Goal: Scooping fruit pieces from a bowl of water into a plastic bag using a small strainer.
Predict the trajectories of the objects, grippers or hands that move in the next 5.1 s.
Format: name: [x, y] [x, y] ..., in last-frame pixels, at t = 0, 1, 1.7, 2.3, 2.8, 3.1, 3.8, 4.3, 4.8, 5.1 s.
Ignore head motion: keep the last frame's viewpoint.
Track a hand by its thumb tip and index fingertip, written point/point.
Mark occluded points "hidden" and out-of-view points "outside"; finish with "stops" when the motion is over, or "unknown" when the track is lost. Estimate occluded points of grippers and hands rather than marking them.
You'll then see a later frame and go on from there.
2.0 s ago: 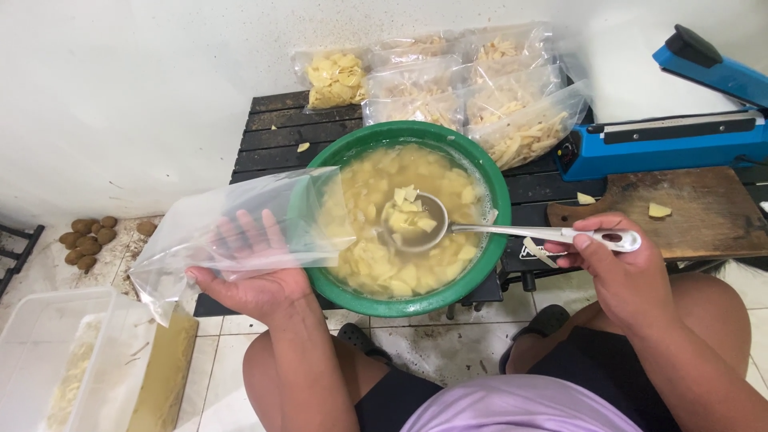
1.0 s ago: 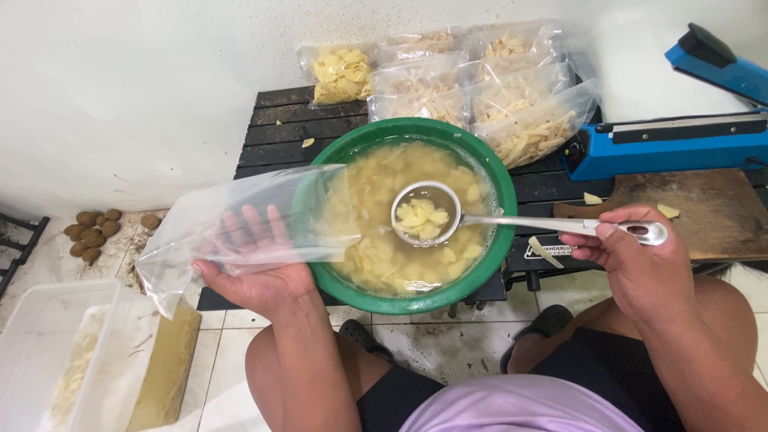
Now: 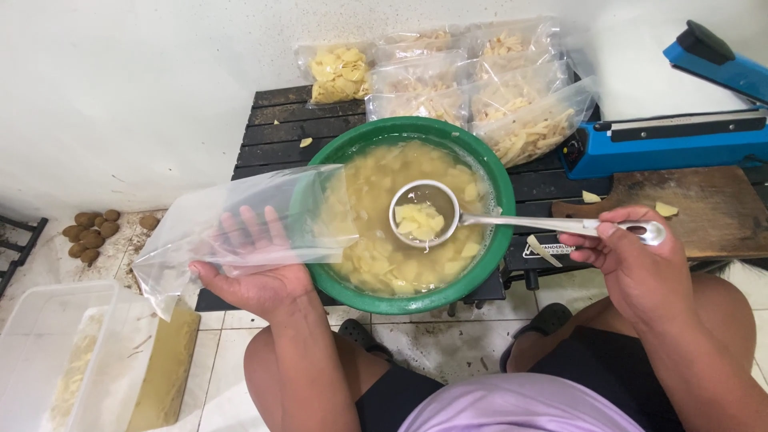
small metal strainer: [472, 218] [475, 213] [482, 202] [486, 202] [494, 206] [496, 198] [496, 205] [495, 202] [473, 214] [482, 206]
clear plastic bag: [242, 230] [242, 228] [242, 228] [241, 226] [255, 220] [255, 218] [259, 218] [248, 221] stops
scoop of yellow fruit pieces: [419, 221] [419, 212] [425, 196] [428, 194] [438, 202] [440, 193] [440, 203] [440, 200] [422, 210] [430, 211]
left hand: [193, 267]/[213, 238] [193, 269]/[215, 236] [194, 269]/[216, 236] [194, 269]/[212, 238] [204, 262]/[219, 227] [207, 259]/[225, 235] [212, 258]/[229, 230] [205, 260]/[219, 233] [197, 263]/[214, 234] [199, 261]/[217, 235]
right hand: [597, 225]/[602, 225] [615, 221]/[624, 217] [622, 220]/[633, 217] [622, 219]/[632, 218] [626, 216]/[632, 216] [628, 215]/[635, 217] [623, 220]/[627, 221] [631, 215]/[637, 216] [595, 209]/[604, 212] [607, 205]/[616, 205]

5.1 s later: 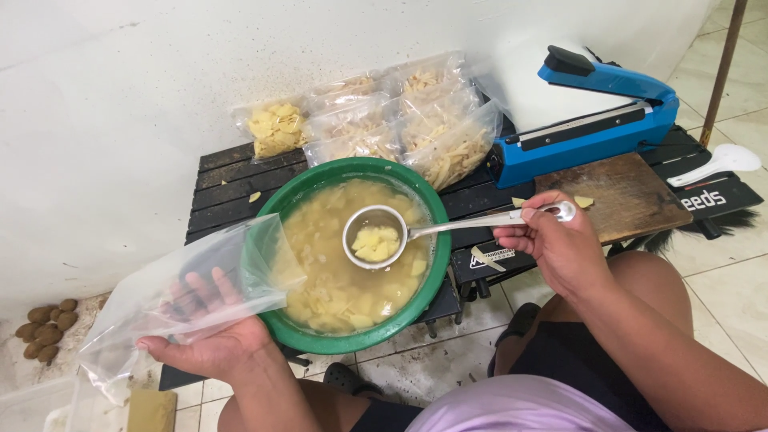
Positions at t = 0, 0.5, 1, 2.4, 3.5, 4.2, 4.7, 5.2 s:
small metal strainer: [420, 230] [418, 241] [418, 233] [414, 248] [397, 248] [393, 261] [398, 256] [400, 256]
scoop of yellow fruit pieces: [374, 244] [371, 243] [374, 243] [367, 253] [357, 244] [354, 253] [360, 250] [360, 257]
right hand: [525, 210]/[531, 209] [521, 213]/[528, 214] [523, 214]/[528, 214] [510, 214]/[518, 213] [476, 272]/[474, 260] [475, 278]/[476, 267] [473, 273]/[466, 261] [474, 270]/[467, 257]

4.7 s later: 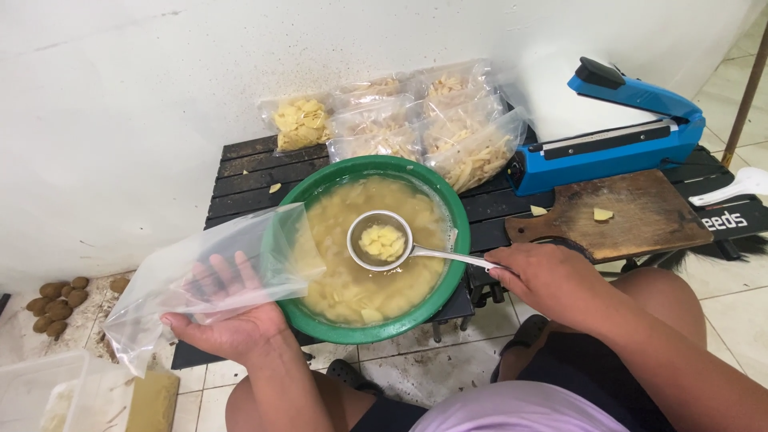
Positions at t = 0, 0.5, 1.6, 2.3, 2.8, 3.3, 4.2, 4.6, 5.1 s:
small metal strainer: [419, 251] [420, 252] [408, 265] [414, 250] [413, 242] [417, 238] stops
scoop of yellow fruit pieces: [382, 242] [381, 249] [372, 258] [376, 242] [377, 227] [379, 222] stops
right hand: [494, 272]/[486, 261] [495, 270]/[487, 257] [485, 279]/[490, 279] [492, 272]/[486, 256] stops

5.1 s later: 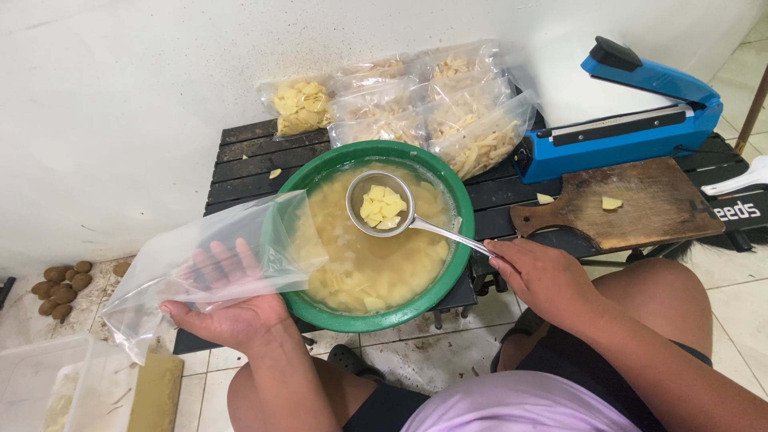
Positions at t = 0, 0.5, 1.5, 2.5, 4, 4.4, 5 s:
small metal strainer: [420, 223] [421, 223] [422, 229] [418, 228] [416, 225] [419, 227] [317, 258]
clear plastic bag: [211, 262] [212, 262] [213, 261] [213, 261] [214, 261] [217, 261] [248, 253]
scoop of yellow fruit pieces: [382, 208] [384, 206] [384, 212] [381, 210] [381, 199] [385, 212] [272, 252]
left hand: [159, 303]/[186, 274] [163, 304]/[187, 274] [163, 303]/[189, 273] [163, 302]/[188, 273] [166, 301]/[192, 272] [164, 303]/[190, 273] [195, 288]/[214, 246]
right hand: [490, 258]/[488, 247] [491, 260]/[490, 248] [496, 267]/[492, 252] [490, 265]/[486, 251] [489, 262]/[480, 250] [494, 264]/[485, 248] [426, 283]/[403, 269]

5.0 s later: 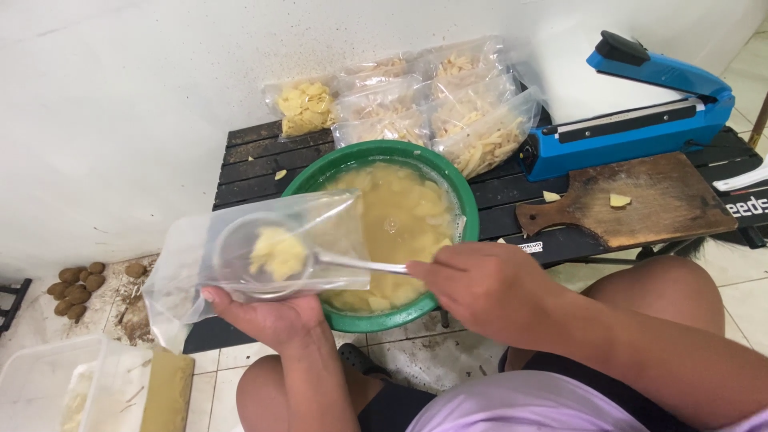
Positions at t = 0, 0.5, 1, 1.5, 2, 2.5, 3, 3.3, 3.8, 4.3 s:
small metal strainer: [322, 258] [271, 271] [282, 247] [292, 265] [372, 217] [441, 213] [430, 219] [429, 232] [425, 245] [423, 237]
clear plastic bag: [254, 254] [235, 262] [229, 261] [232, 256] [224, 258] [246, 247] [240, 251] [228, 255] [228, 264] [228, 267]
scoop of yellow fruit pieces: [277, 253] [231, 289] [238, 281] [238, 277] [233, 278] [244, 273] [239, 274] [223, 275] [228, 282] [232, 282]
left hand: [202, 289]/[220, 248] [183, 289]/[202, 249] [193, 288]/[207, 249] [217, 288]/[217, 249] [202, 290]/[212, 253] [213, 295]/[216, 246] [208, 294]/[204, 249] [190, 301]/[190, 264] [180, 309]/[202, 255] [182, 304]/[193, 262]
right hand: [430, 282]/[407, 269] [382, 285]/[359, 277] [413, 272]/[380, 263] [407, 283]/[373, 276] [494, 260]/[467, 238] [531, 248]/[511, 231] [505, 246]/[496, 230] [510, 252]/[495, 242] [505, 258]/[490, 253] [504, 265]/[487, 256]

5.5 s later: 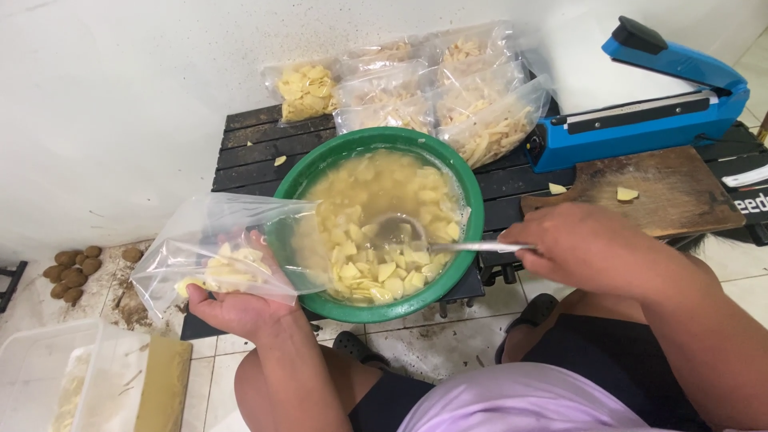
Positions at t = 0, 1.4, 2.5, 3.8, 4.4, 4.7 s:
small metal strainer: [433, 247] [442, 236] [440, 229] [448, 222] [439, 233] [440, 228]
right hand: [524, 257]/[500, 244] [529, 256]/[518, 238] [530, 248]/[519, 234] [542, 259]/[525, 236] [536, 267]/[519, 244] [531, 259]/[519, 235]

